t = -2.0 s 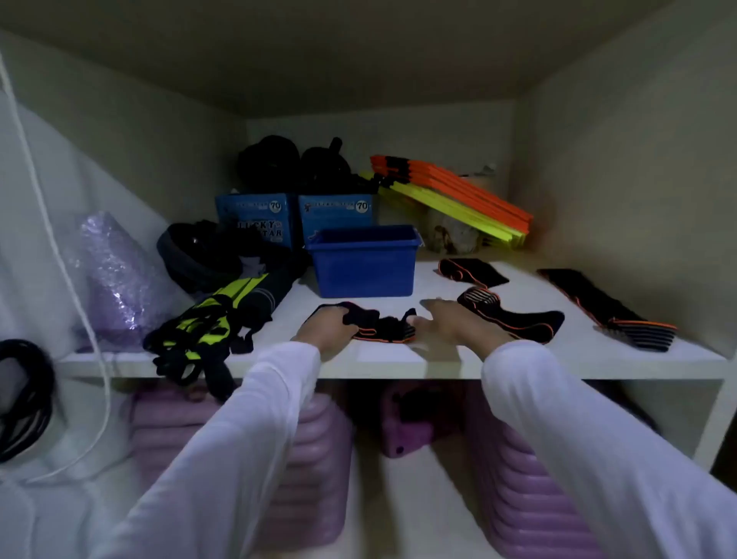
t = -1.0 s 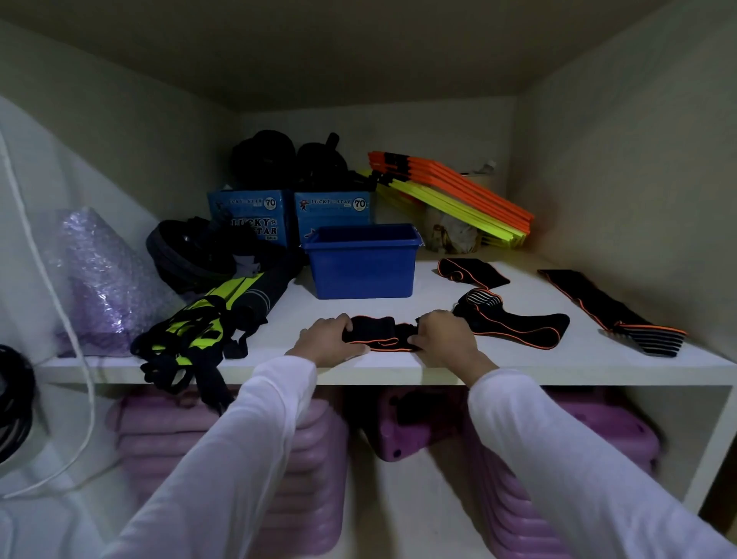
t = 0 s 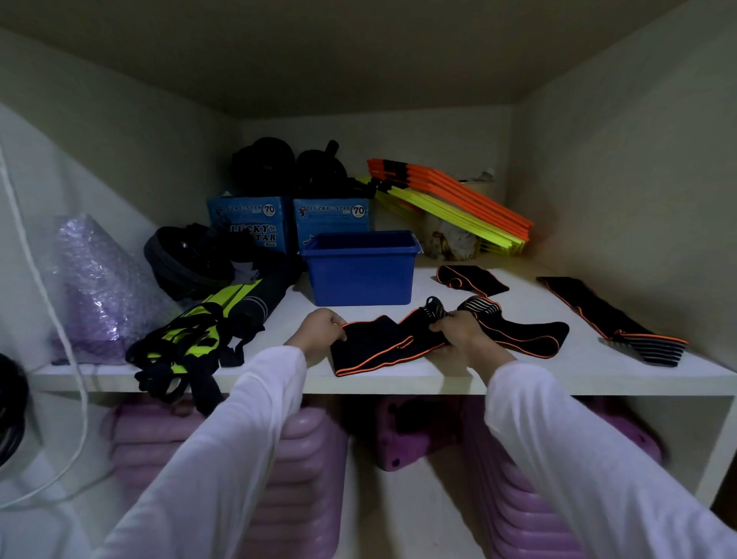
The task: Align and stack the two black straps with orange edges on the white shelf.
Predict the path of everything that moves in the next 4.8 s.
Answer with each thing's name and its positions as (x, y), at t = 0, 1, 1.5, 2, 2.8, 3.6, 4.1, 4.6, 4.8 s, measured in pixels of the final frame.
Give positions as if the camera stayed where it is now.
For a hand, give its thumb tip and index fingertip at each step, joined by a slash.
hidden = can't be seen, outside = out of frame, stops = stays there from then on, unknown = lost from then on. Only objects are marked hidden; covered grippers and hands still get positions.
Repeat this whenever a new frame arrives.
black strap with orange edges: (391, 340) (406, 347) (437, 345) (417, 344) (403, 339) (399, 323) (398, 322) stops
black strap with orange edges: (521, 334) (521, 334) (521, 334) (521, 334) (521, 334) (521, 334) (528, 305) (584, 335) (614, 323)
left hand: (341, 337)/(346, 333) (327, 281)/(348, 316) (352, 336)/(362, 330) (316, 327)/(323, 313) (349, 329)/(335, 339) (344, 319)/(340, 335) (384, 306)/(383, 308) (456, 314)/(462, 322) (496, 334)/(499, 327)
right hand: (432, 330)/(431, 329) (469, 331)/(475, 333) (528, 334)/(539, 335) (506, 337)/(507, 337) (442, 331)/(444, 335) (434, 322)/(435, 324) (530, 316)/(535, 309) (572, 318)/(583, 318) (612, 291)/(617, 303)

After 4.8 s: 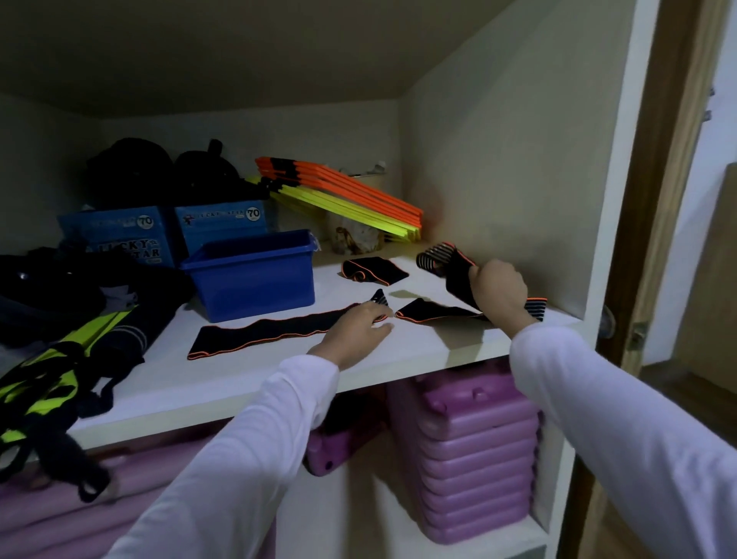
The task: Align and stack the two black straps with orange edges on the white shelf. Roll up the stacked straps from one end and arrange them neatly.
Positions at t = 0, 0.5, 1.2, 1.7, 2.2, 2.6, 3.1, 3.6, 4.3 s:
black strap with orange edges: (463, 297) (489, 315) (486, 331) (351, 322) (248, 379) (252, 371) (268, 364) (278, 363) (282, 319)
left hand: (390, 321)/(393, 313) (424, 326)/(428, 320) (400, 334)/(385, 313) (259, 316)/(256, 303) (187, 357)/(181, 341) (196, 362)/(187, 352) (204, 362)/(190, 368) (209, 369)/(190, 368) (193, 316)/(183, 308)
right hand: (481, 265)/(487, 275) (509, 285)/(504, 282) (509, 285)/(517, 284) (443, 281)/(464, 283) (387, 317)/(405, 304) (394, 327)/(406, 316) (384, 309)/(402, 304) (379, 331)/(400, 323) (390, 287)/(393, 285)

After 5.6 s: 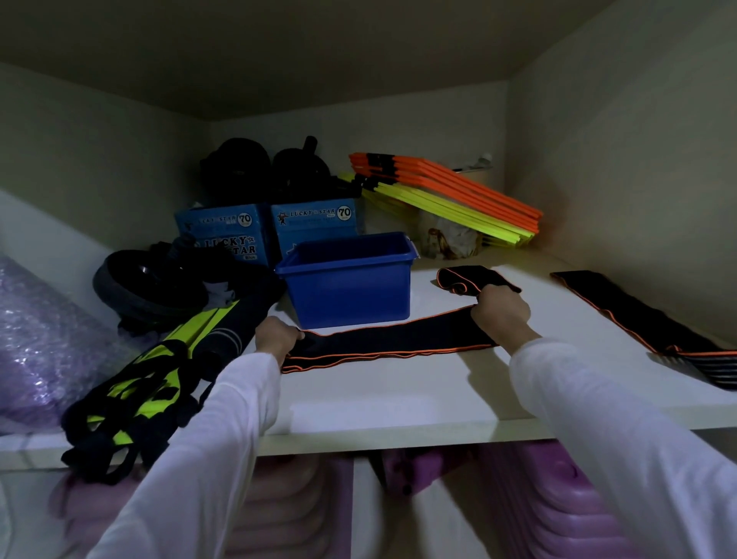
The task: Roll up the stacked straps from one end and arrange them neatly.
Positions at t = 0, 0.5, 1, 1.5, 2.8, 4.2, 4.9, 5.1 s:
black strap with orange edges: (386, 350) (386, 350) (392, 350) (423, 342) (467, 351) (469, 357) (461, 361) (457, 361)
black strap with orange edges: (391, 338) (390, 339) (396, 340) (422, 335) (468, 337) (480, 344) (475, 347) (472, 347)
left hand: (299, 334)/(285, 336) (303, 339)/(288, 339) (296, 335)/(298, 340) (334, 346)/(333, 346) (397, 368)/(366, 367) (418, 383)/(432, 380) (419, 414)/(435, 389) (418, 416)/(433, 390)
right hand: (489, 306)/(487, 305) (486, 314)/(491, 303) (421, 328)/(435, 325) (459, 325)/(467, 324) (435, 367)/(438, 370) (442, 399)/(436, 382) (432, 393)/(441, 388) (425, 398)/(437, 387)

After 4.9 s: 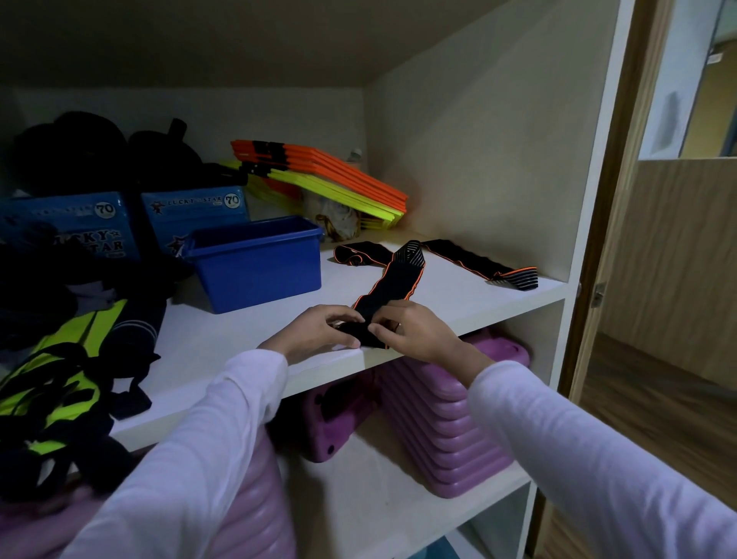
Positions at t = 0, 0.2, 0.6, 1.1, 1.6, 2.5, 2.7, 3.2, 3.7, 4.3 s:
left hand: (358, 347)/(366, 326) (358, 348)/(366, 326) (359, 323)/(371, 312) (359, 336)/(374, 318) (364, 336)/(377, 323) (369, 312)/(369, 305) (372, 307)/(372, 302) (376, 299)/(377, 293) (382, 295)/(383, 291) (375, 299)/(382, 298)
right hand: (369, 323)/(372, 323) (365, 329)/(368, 324) (372, 307)/(379, 310) (381, 328)/(390, 332) (384, 327)/(380, 324) (390, 298)/(386, 289) (392, 304)/(389, 292) (389, 295)/(390, 287) (395, 291)/(394, 287) (396, 292)/(399, 300)

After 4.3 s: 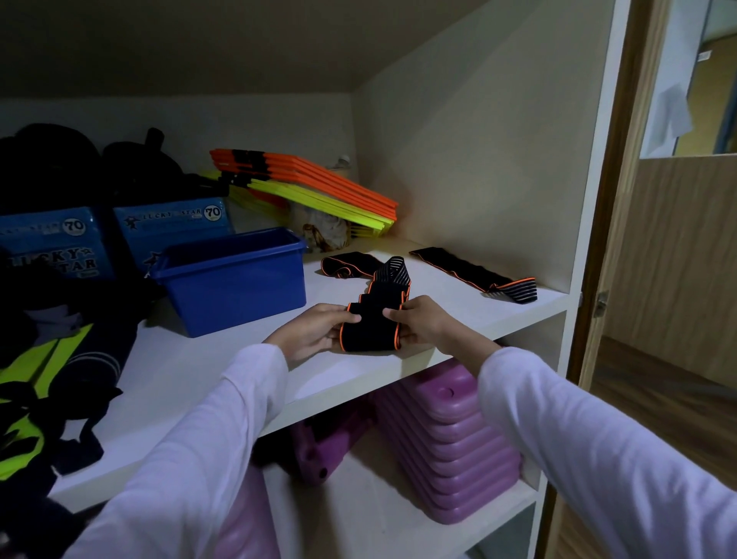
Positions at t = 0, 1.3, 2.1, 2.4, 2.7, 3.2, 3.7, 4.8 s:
left hand: (360, 319)/(368, 318) (361, 348)/(374, 322) (369, 309)/(366, 324) (366, 311)/(364, 321) (365, 314)/(361, 321) (365, 311)/(357, 306) (364, 272)/(374, 294) (362, 282)/(363, 293)
right hand: (383, 311)/(387, 319) (377, 347)/(379, 329) (381, 309)/(391, 321) (378, 310)/(387, 318) (379, 311)/(397, 322) (379, 311)/(381, 306) (372, 323)/(382, 308) (374, 320)/(365, 309)

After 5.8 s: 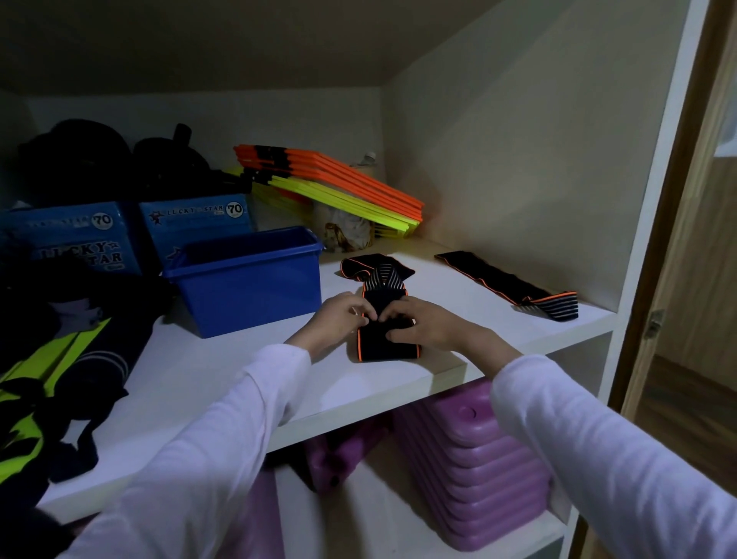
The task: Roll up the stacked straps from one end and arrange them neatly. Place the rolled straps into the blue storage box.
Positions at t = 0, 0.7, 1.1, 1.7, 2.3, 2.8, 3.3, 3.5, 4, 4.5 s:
black strap with orange edges: (386, 328) (389, 318) (390, 317) (387, 318) (390, 305) (359, 298) (243, 223) (220, 216) (219, 255) hidden
black strap with orange edges: (386, 325) (389, 315) (390, 315) (387, 316) (390, 305) (359, 298) (243, 223) (220, 216) (219, 255) hidden
left hand: (364, 320)/(376, 319) (375, 328)/(377, 312) (376, 312)/(375, 317) (377, 304)/(370, 314) (382, 314)/(381, 312) (356, 292)/(360, 292) (235, 216)/(241, 214) (214, 205)/(220, 207) (169, 249)/(172, 251) (174, 263)/(177, 257)
right hand: (387, 335)/(380, 320) (392, 321)/(397, 312) (391, 302)/(416, 320) (383, 320)/(386, 303) (386, 302)/(387, 294) (356, 274)/(355, 291) (250, 208)/(246, 208) (226, 203)/(226, 201) (222, 244)/(230, 242) (227, 272)/(237, 278)

